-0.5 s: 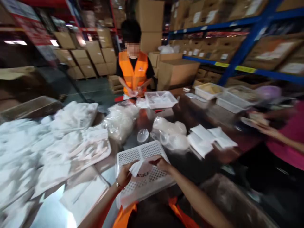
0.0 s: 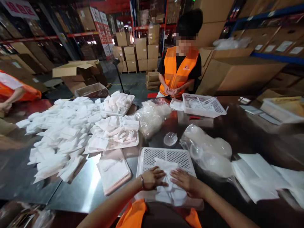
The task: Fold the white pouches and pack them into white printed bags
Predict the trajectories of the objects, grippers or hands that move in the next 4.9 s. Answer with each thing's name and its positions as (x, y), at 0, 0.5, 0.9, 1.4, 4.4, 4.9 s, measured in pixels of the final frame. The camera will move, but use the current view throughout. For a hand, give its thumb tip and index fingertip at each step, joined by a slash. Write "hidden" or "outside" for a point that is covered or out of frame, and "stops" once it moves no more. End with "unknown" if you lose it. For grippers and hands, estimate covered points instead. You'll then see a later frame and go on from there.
white printed bag: (170, 181) (170, 185) (168, 174) (168, 174) hidden hidden
left hand: (160, 187)/(168, 185) (158, 196)/(165, 188) (153, 172)/(155, 180) (153, 166)/(155, 171) unknown
right hand: (183, 188)/(170, 180) (182, 193)/(173, 187) (181, 181)/(182, 188) (181, 176)/(180, 181) unknown

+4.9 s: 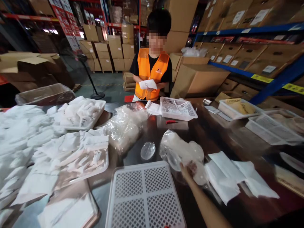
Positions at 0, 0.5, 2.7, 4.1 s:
white printed bag: (68, 209) (70, 214) (94, 190) (131, 197)
translucent round pad: (176, 161) (173, 161) hidden (160, 190)
right hand: (180, 163)/(184, 160) (178, 163)/(176, 163) unknown

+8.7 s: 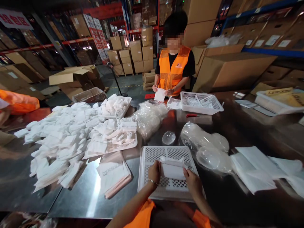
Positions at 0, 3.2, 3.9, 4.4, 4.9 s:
white printed bag: (114, 172) (134, 164) (137, 160) (146, 155) (166, 167)
translucent round pad: hidden (185, 162) (175, 153) (147, 174) hidden
left hand: (158, 162)/(160, 167) (131, 159)/(135, 155) (145, 149)/(145, 151) (151, 141)/(152, 140) (162, 164)/(164, 162)
right hand: (184, 169)/(183, 173) (187, 163)/(192, 158) (175, 162)/(170, 161) (150, 179)/(148, 182) (178, 187)/(171, 181)

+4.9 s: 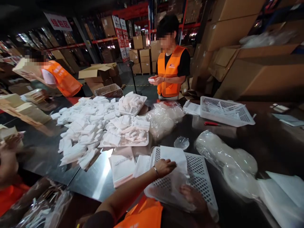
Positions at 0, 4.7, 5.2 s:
white printed bag: (177, 174) (174, 168) (170, 172)
right hand: (188, 199)/(181, 190) (166, 188)/(163, 184) unknown

